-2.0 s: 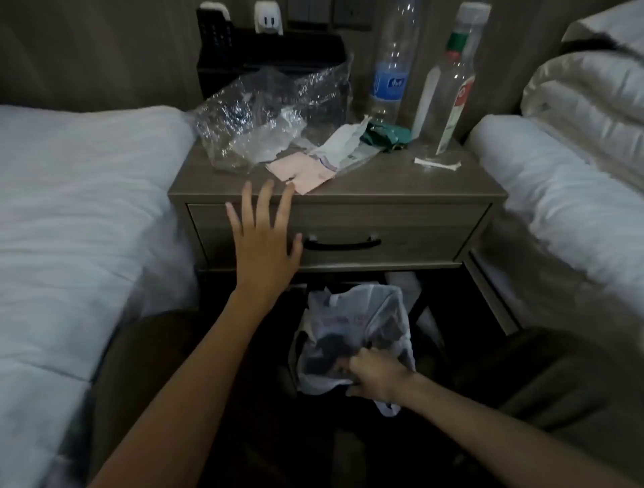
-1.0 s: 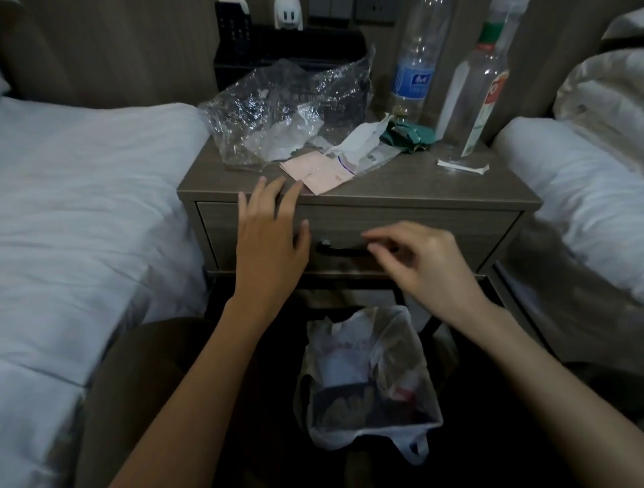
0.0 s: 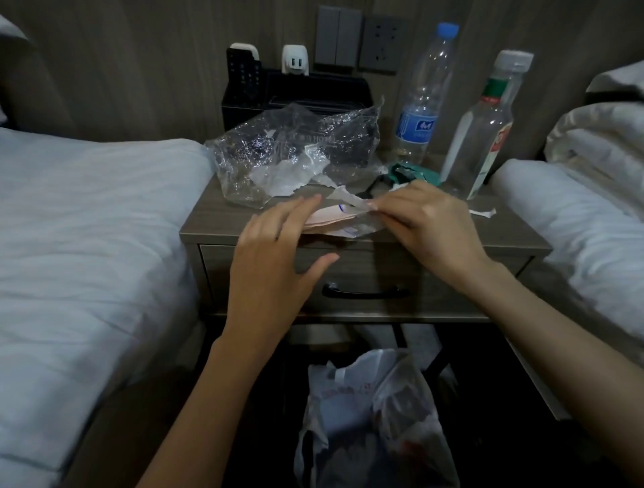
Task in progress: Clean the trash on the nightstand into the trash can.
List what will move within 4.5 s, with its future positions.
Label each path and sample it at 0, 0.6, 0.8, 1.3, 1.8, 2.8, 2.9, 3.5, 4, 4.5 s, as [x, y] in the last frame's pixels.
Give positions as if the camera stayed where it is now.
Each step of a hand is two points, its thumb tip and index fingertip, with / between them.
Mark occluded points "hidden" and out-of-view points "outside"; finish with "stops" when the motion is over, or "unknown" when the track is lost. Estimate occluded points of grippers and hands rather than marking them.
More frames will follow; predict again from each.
pink and white paper wrappers: [342, 212] [394, 349] [377, 374] [367, 429] [343, 467] stops
clear crumpled plastic bag: [294, 144] [294, 144] [294, 144] [294, 144] [294, 144] [325, 159] [329, 159] [348, 106] [423, 245] [378, 392]
black plastic spoon: [374, 184] [374, 184] [374, 184] [374, 184] [374, 184] [363, 178] [359, 184] [413, 174] [456, 260] [437, 336]
left hand: [336, 252]/[318, 194] [350, 348]/[363, 323] [349, 382]/[349, 363] [356, 409]/[352, 375] [347, 244]/[348, 212] [313, 180]/[298, 138] [306, 178]/[303, 146] [274, 155]/[304, 105] [358, 251]/[406, 218] [349, 359]/[362, 363]
right hand: [376, 209]/[369, 204] [419, 348]/[411, 345] [410, 368]/[418, 381] [394, 409]/[381, 405] [430, 280]/[415, 261] [350, 210]/[353, 205] [354, 212]/[357, 207] [420, 186]/[423, 175] [452, 276]/[467, 267] [457, 355]/[465, 343]

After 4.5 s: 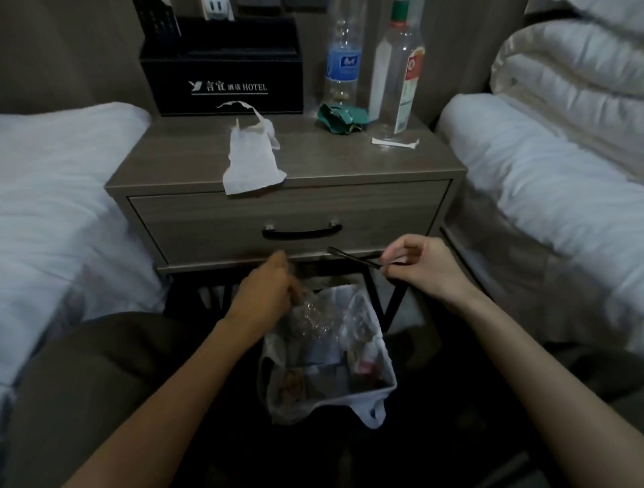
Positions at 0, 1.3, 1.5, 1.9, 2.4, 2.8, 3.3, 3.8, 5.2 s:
clear crumpled plastic bag: [320, 317] [301, 342] stops
black plastic spoon: [364, 261] [335, 365] [335, 365] [335, 365] [335, 365] [335, 365] [335, 365] [335, 365] hidden
white tissue: [253, 158] [253, 158] [253, 158] [253, 158] [267, 148] [264, 147] [287, 204] [329, 324] hidden
green wrapper: [343, 119] [343, 119] [343, 119] [343, 119] [333, 119] [325, 125] [343, 148] [350, 276] [338, 359]
left hand: [290, 290]/[302, 293] [299, 258]/[304, 237] [281, 185]/[269, 167] [286, 142]/[275, 99] [280, 150]/[283, 137] [257, 144]/[276, 128] [291, 192]/[312, 177] [337, 327]/[335, 311] [350, 139]/[342, 95]
right hand: [383, 275]/[385, 262] [340, 253]/[333, 252] [351, 196]/[345, 192] [370, 135]/[368, 116] [326, 130]/[327, 98] [322, 134]/[318, 106] [349, 154]/[345, 126] [355, 280]/[347, 262] [398, 138]/[399, 141]

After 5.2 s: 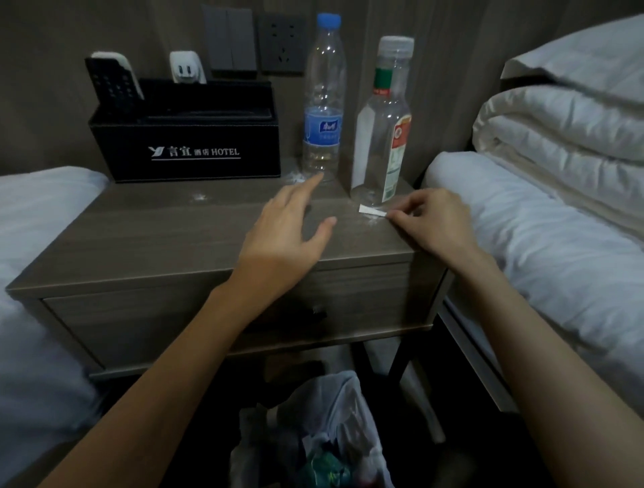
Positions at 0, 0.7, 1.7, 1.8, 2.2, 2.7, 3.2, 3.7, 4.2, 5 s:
thin white paper strip: [376, 211] [457, 171] [342, 381] [344, 408] [362, 406] hidden hidden hidden hidden hidden
white-capped bottle with red and green label: [383, 131] [381, 129] [257, 384] [277, 417] [313, 463] [315, 486] stops
blue-capped water bottle: [324, 101] [324, 101] [324, 101] [324, 101] [324, 101] [324, 101] [324, 101] [324, 101] [327, 100] [332, 139]
left hand: [334, 217]/[323, 167] [406, 161]/[354, 132] [276, 441]/[251, 360] [293, 463]/[266, 396] [308, 468]/[288, 421] [249, 447]/[242, 399] [254, 404]/[254, 364] [208, 242]/[202, 215] [201, 221]/[191, 195] [200, 237]/[197, 206]
right hand: [388, 208]/[389, 210] [470, 180]/[468, 188] [362, 373]/[360, 377] [366, 399]/[361, 401] [382, 400]/[376, 403] [293, 437]/[286, 429] [338, 317]/[331, 302] [315, 198]/[341, 158] [306, 140]/[363, 116] [289, 196]/[336, 148]

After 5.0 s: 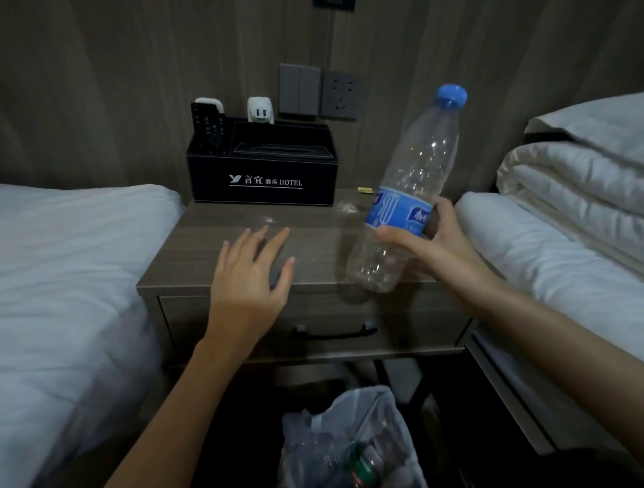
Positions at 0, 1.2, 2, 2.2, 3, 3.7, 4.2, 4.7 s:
blue-capped water bottle: [410, 189] [311, 460] stops
small yellow packet: [365, 190] [365, 190] [365, 190] [365, 190] [359, 193] [374, 246] [362, 430] hidden
left hand: [287, 259]/[280, 232] [287, 312]/[291, 272] [320, 177]/[320, 142] [319, 164]/[319, 133] [315, 179]/[322, 152] [307, 221]/[314, 180] [244, 401]/[254, 367] [239, 384]/[247, 341]
right hand: [378, 233]/[407, 195] [347, 433]/[343, 399] [416, 210]/[411, 200] [395, 197]/[393, 188] [362, 195]/[364, 195] [378, 262]/[376, 255] [371, 438]/[356, 425] [358, 375]/[338, 347]

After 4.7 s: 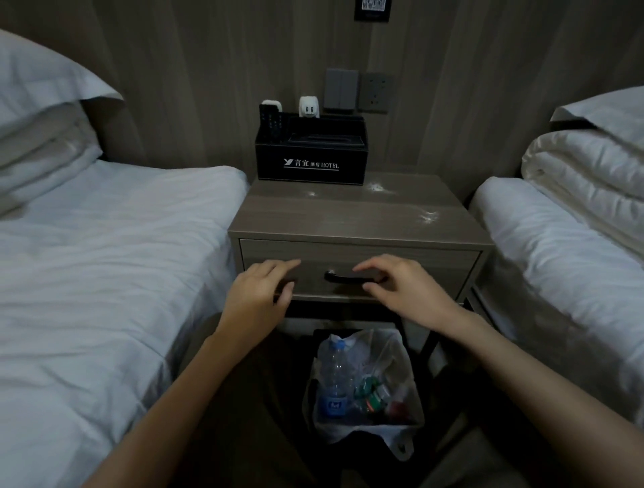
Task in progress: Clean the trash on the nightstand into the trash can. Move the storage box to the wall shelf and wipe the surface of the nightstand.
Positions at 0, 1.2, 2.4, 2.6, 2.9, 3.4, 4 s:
black hotel storage box: [312, 151] [312, 151] [313, 146] [313, 148] [315, 147] [316, 142] [309, 126]
left hand: [291, 283]/[296, 262] [304, 160]/[307, 130] [279, 156]/[261, 129] [280, 158]/[267, 145] [279, 159]/[265, 150] [280, 145]/[271, 132] [275, 160]/[281, 104]
right hand: [363, 285]/[352, 268] [331, 160]/[326, 128] [325, 180]/[325, 138] [324, 180]/[321, 137] [326, 183]/[310, 139] [334, 174]/[309, 130] [316, 156]/[308, 108]

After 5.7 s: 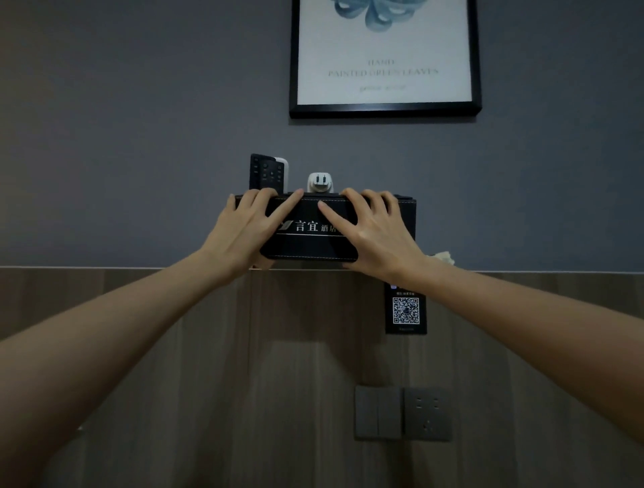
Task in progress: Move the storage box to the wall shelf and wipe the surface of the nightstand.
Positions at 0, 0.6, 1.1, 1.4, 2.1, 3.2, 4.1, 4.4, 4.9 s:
black hotel storage box: [322, 227] [327, 244] [329, 247] [328, 248] [328, 248] [328, 248] [328, 248] [328, 248] hidden
cream polka-dot cloth: [442, 259] [442, 259] [442, 259] [415, 265] [440, 276] hidden outside outside outside
left hand: [270, 259]/[290, 189] [277, 267]/[296, 218] [320, 282]/[311, 230] [339, 288]/[344, 247] [362, 289]/[371, 242] unknown
right hand: [336, 258]/[330, 199] [343, 270]/[329, 220] [349, 262]/[342, 236] [417, 263]/[417, 249] [463, 285]/[448, 276] outside outside outside outside

